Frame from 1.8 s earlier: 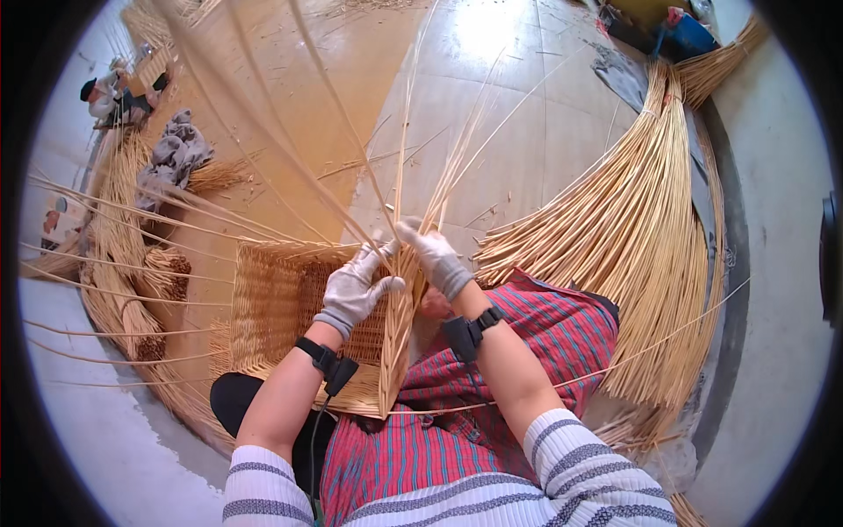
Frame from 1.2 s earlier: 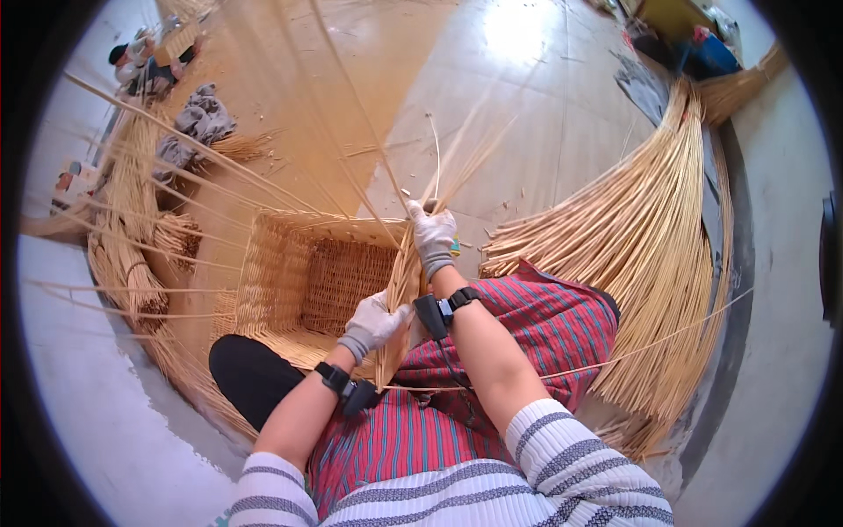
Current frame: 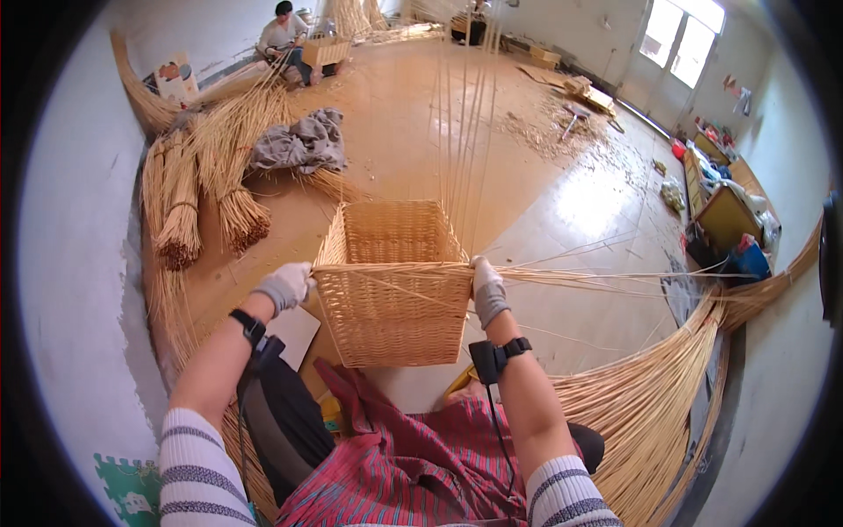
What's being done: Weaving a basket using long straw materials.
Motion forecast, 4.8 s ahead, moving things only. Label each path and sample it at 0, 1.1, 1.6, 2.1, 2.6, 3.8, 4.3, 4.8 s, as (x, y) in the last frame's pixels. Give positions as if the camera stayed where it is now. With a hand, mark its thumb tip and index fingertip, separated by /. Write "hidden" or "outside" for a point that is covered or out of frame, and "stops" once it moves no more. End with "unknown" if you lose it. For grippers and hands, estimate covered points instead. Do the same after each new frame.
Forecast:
rectangular woven straw basket: (393, 287) (387, 308) stops
left hand: (310, 278)/(306, 278) (321, 362)/(314, 372) (329, 296)/(323, 285) (412, 363)/(413, 351) (387, 309)/(385, 299) (447, 380)/(453, 361) stops
right hand: (475, 257)/(467, 272) (473, 364)/(463, 365) (469, 353)/(462, 360) (459, 355)/(452, 361) (458, 353)/(453, 356) (481, 386)/(470, 392) (479, 384)/(468, 391) (501, 376)/(486, 385)

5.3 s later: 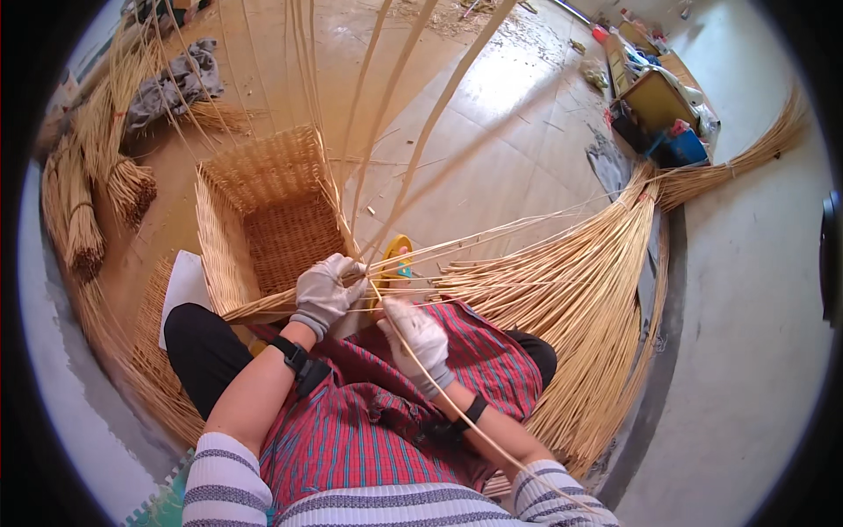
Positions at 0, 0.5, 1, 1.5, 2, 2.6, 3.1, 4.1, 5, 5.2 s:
left hand: (364, 283)/(356, 274) (366, 286)/(357, 276) (362, 284)/(359, 264) (357, 283)/(367, 262) (360, 293)/(362, 263) (351, 296)/(358, 256) (353, 295)/(351, 278) (358, 295)/(372, 280) (347, 337)/(361, 334) (351, 339)/(367, 329)
right hand: (388, 320)/(392, 301) (367, 252)/(374, 248) (348, 238)/(319, 205) (408, 192)/(412, 190) (391, 252)/(392, 250) (347, 263)/(315, 259) (439, 246)/(444, 244) (346, 242)/(322, 221) (411, 259)/(418, 262) (386, 238)/(389, 236)

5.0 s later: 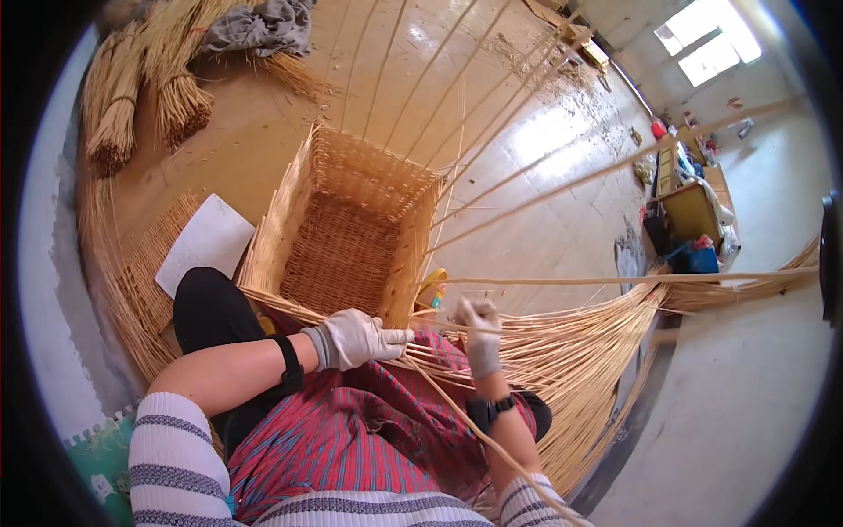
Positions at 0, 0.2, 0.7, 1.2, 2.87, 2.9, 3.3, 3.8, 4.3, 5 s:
rectangular woven straw basket: (342, 231) (353, 230) (353, 242) (358, 241) (370, 247) (365, 246) (364, 246) (374, 244) (361, 241) (359, 237)
left hand: (383, 351)/(396, 352) (386, 354)/(403, 349) (377, 346)/(396, 337) (366, 341)/(389, 333) (383, 342)/(390, 339) (382, 342)/(389, 339) (383, 345)/(384, 332) (389, 353)/(403, 323) (385, 348)/(381, 337) (398, 351)/(388, 342)
right hand: (461, 297)/(465, 302) (448, 272)/(451, 271) (434, 342)/(443, 318) (413, 338)/(414, 339) (407, 292)/(405, 301) (405, 290)/(402, 298) (395, 285)/(398, 256) (473, 251)/(487, 229) (402, 322)/(411, 294) (410, 341)/(415, 325)

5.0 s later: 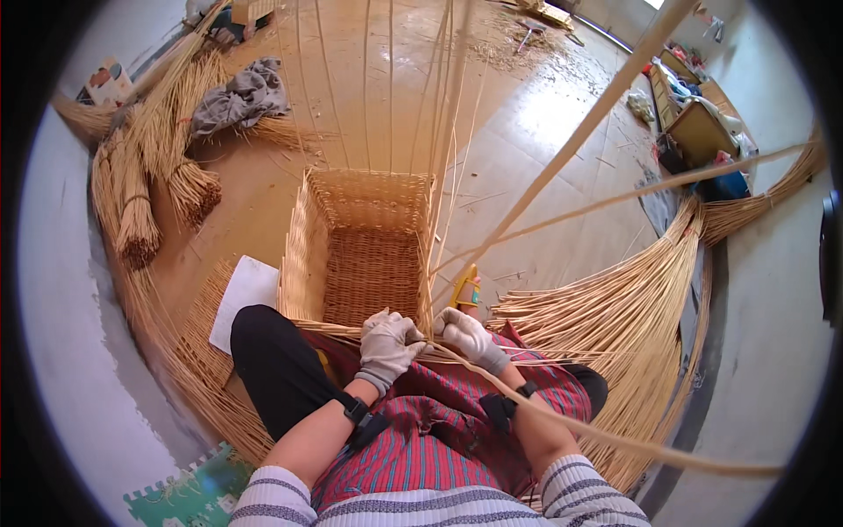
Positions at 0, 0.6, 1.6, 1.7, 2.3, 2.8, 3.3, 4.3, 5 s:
rectangular woven straw basket: (361, 254) (357, 260) (352, 257) (351, 257) (352, 260) (359, 259) (353, 263) (344, 257) (355, 267)
left hand: (424, 346)/(413, 340) (421, 341)/(411, 328) (423, 320)/(421, 314) (424, 315)/(422, 310) (423, 303)/(418, 303) (422, 308)/(413, 304) (426, 307)/(419, 311) (434, 327)/(428, 322) (415, 342)/(416, 339)
right hand: (433, 334)/(436, 319) (417, 300)/(426, 312) (418, 344)/(427, 333) (419, 343)/(427, 335) (419, 328)/(433, 308) (428, 261)/(417, 248) (459, 242)/(470, 236) (452, 316)/(448, 313) (428, 347)/(427, 348)

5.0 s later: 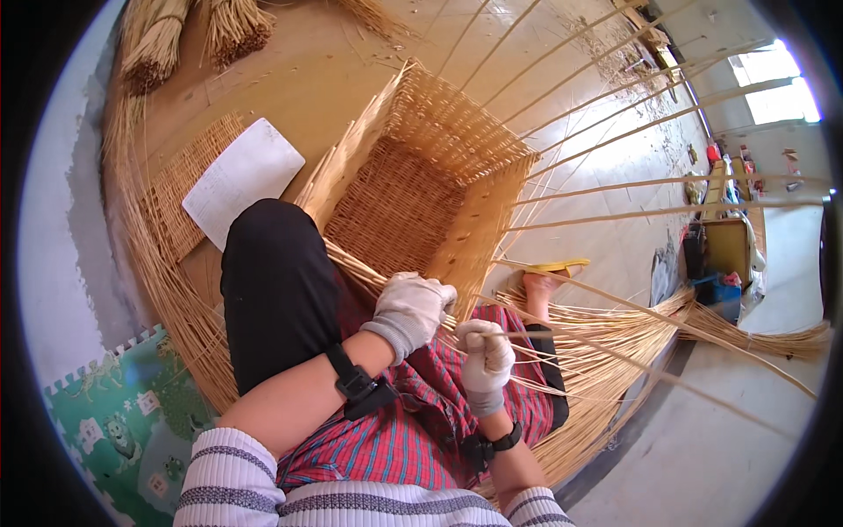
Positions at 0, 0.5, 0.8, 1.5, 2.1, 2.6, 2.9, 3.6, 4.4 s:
rectangular woven straw basket: (411, 198) (409, 191) (408, 191) (410, 184) (414, 195) (427, 193) (415, 195) (450, 229) (437, 232)
left hand: (441, 314)/(442, 310) (444, 322)/(446, 323) (444, 327)/(445, 323) (473, 290)/(466, 278) (457, 293)/(459, 275) (465, 293)/(491, 249) (459, 293)/(481, 250) (434, 287)/(463, 244) (408, 315)/(443, 269)
right hand: (465, 334)/(461, 332) (457, 334)/(457, 327) (457, 334)/(458, 325) (459, 303)/(482, 290) (528, 234)/(540, 202) (515, 209)/(525, 200) (517, 265)/(525, 249) (464, 372)/(455, 371) (463, 309)/(472, 303)

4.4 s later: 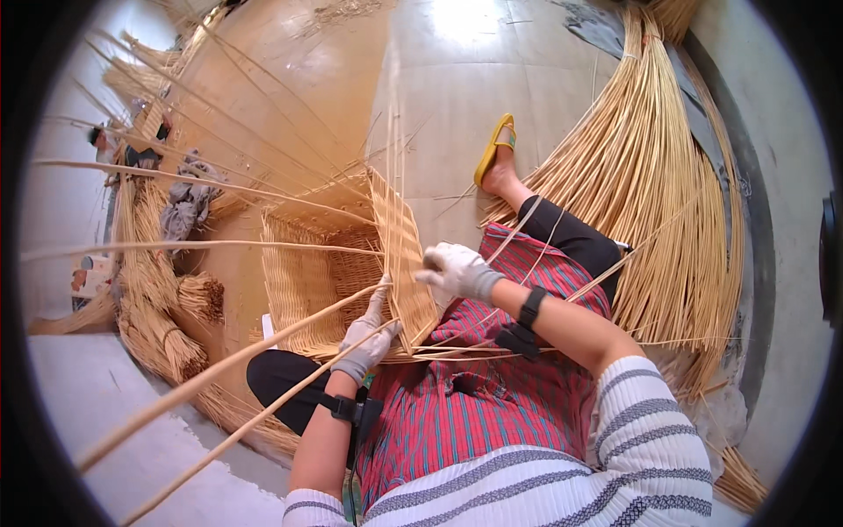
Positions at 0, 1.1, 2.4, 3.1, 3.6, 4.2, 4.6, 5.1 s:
left hand: (394, 326)/(380, 278) (400, 327)/(383, 280) (405, 311)/(383, 274) (411, 295)/(391, 266) (402, 297)/(384, 254) (403, 302)/(393, 276) (377, 276)/(382, 257) (369, 281)/(394, 269)
right hand: (421, 282)/(433, 267) (405, 229)/(407, 217) (360, 261)/(315, 241) (404, 329)/(419, 316) (391, 339)/(411, 330) (380, 347)/(389, 336) (355, 341)/(352, 343) (379, 319)/(390, 251)

